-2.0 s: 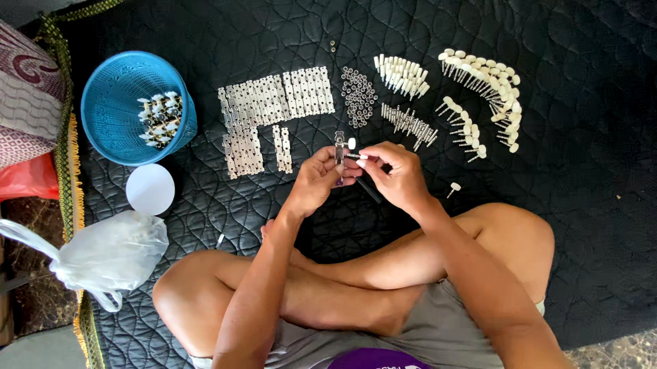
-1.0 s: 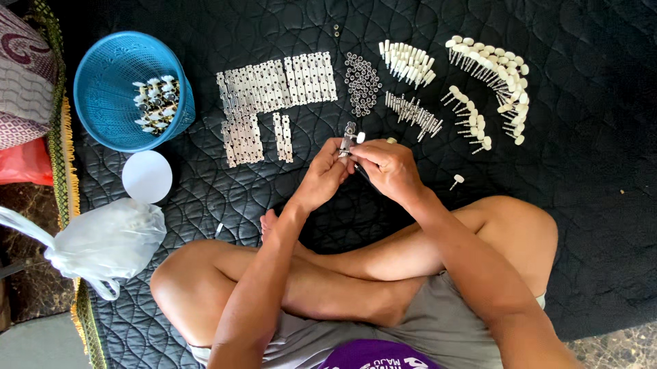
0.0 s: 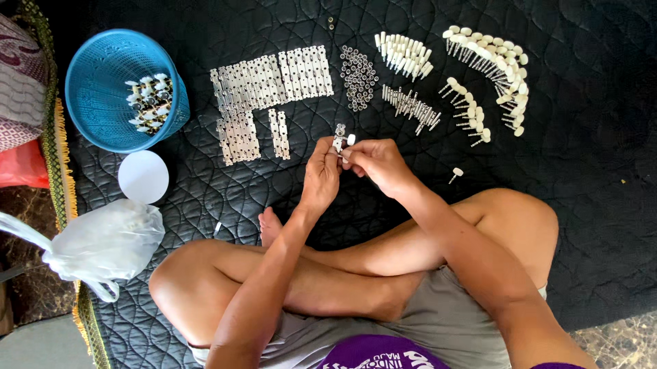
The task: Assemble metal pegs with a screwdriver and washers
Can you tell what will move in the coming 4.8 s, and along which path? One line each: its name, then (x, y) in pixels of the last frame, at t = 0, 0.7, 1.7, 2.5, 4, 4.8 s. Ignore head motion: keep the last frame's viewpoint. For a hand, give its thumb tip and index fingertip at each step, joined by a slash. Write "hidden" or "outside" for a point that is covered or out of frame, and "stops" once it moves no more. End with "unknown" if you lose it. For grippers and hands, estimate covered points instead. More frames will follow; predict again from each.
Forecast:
metal tuner plate assembly: (337, 147) (331, 145) (333, 149) (335, 144) (329, 135) (330, 133)
tuning peg with white knob: (343, 157) (339, 153) (342, 153) (344, 149) (335, 146) (337, 144)
left hand: (335, 148)/(351, 144) (328, 147)/(341, 143) (328, 150)/(340, 147) (335, 146)/(341, 150) (326, 138)/(336, 146) (327, 136)/(335, 143)
right hand: (346, 157)/(341, 154) (343, 157)/(339, 147) (345, 157)/(344, 164) (345, 155)/(343, 153) (354, 143)/(358, 145) (426, 135)/(432, 122)

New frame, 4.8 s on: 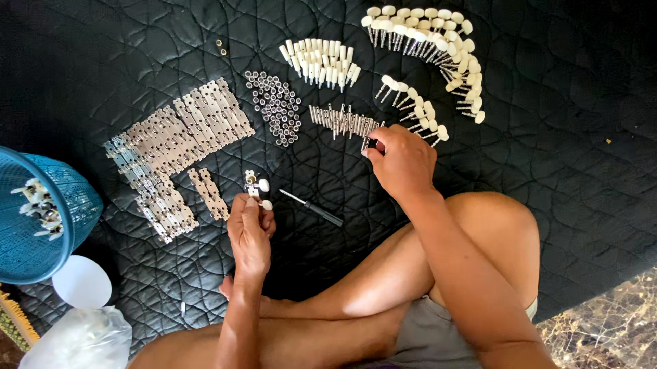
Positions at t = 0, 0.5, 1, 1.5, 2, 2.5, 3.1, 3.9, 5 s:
metal tuner plate assembly: (254, 194) (254, 194) (255, 193) (261, 189) (263, 192) (258, 197) (265, 195) (271, 198) (281, 203)
tuning peg with white knob: (266, 204) (266, 205) (267, 205) (276, 196) (276, 194) (269, 193) (277, 190) (283, 195) (293, 203)
small metal post: (365, 145) (366, 147) (365, 150) (351, 158) (310, 185) (299, 197) (293, 193) (282, 183) (288, 195)
left hand: (250, 199)/(264, 203) (251, 199)/(264, 206) (251, 199)/(265, 205) (258, 198)/(274, 196) (266, 202)/(275, 195) (263, 206)/(258, 194) (274, 203)/(266, 195) (282, 206)/(274, 190) (292, 216)/(290, 195)
right hand: (369, 155)/(371, 138) (367, 158)/(371, 144) (364, 156)/(367, 148) (353, 162)/(351, 155) (307, 192)/(309, 175) (298, 196)/(291, 185) (293, 187)/(291, 178) (293, 184)/(284, 177) (287, 203)/(280, 198)

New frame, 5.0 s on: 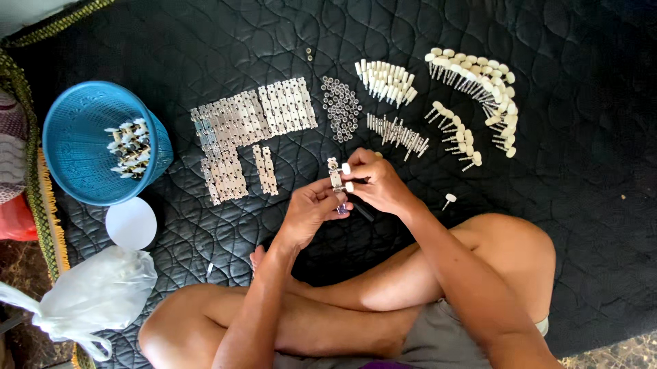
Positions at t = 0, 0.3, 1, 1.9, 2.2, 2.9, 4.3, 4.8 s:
metal tuner plate assembly: (337, 184) (335, 178) (321, 164) (328, 164) (328, 172) stops
tuning peg with white knob: (347, 187) (344, 181) (330, 163) (337, 162) hidden hidden hidden hidden
small metal post: (344, 179) hidden hidden hidden (319, 169) stops
small brass gear washer: (308, 50) (308, 50) (313, 54) (334, 156) (328, 174) stops
left hand: (345, 196)/(344, 180) (341, 189)/(343, 174) (325, 169)/(327, 156) (330, 172)/(326, 156) (323, 181)/(317, 160) (324, 183)/(313, 158) stops
right hand: (342, 185)/(338, 179) (342, 180)/(330, 172) (309, 50)/(307, 49) (326, 156)/(322, 154) (329, 174)/(324, 173) (324, 173)/(320, 173) stops

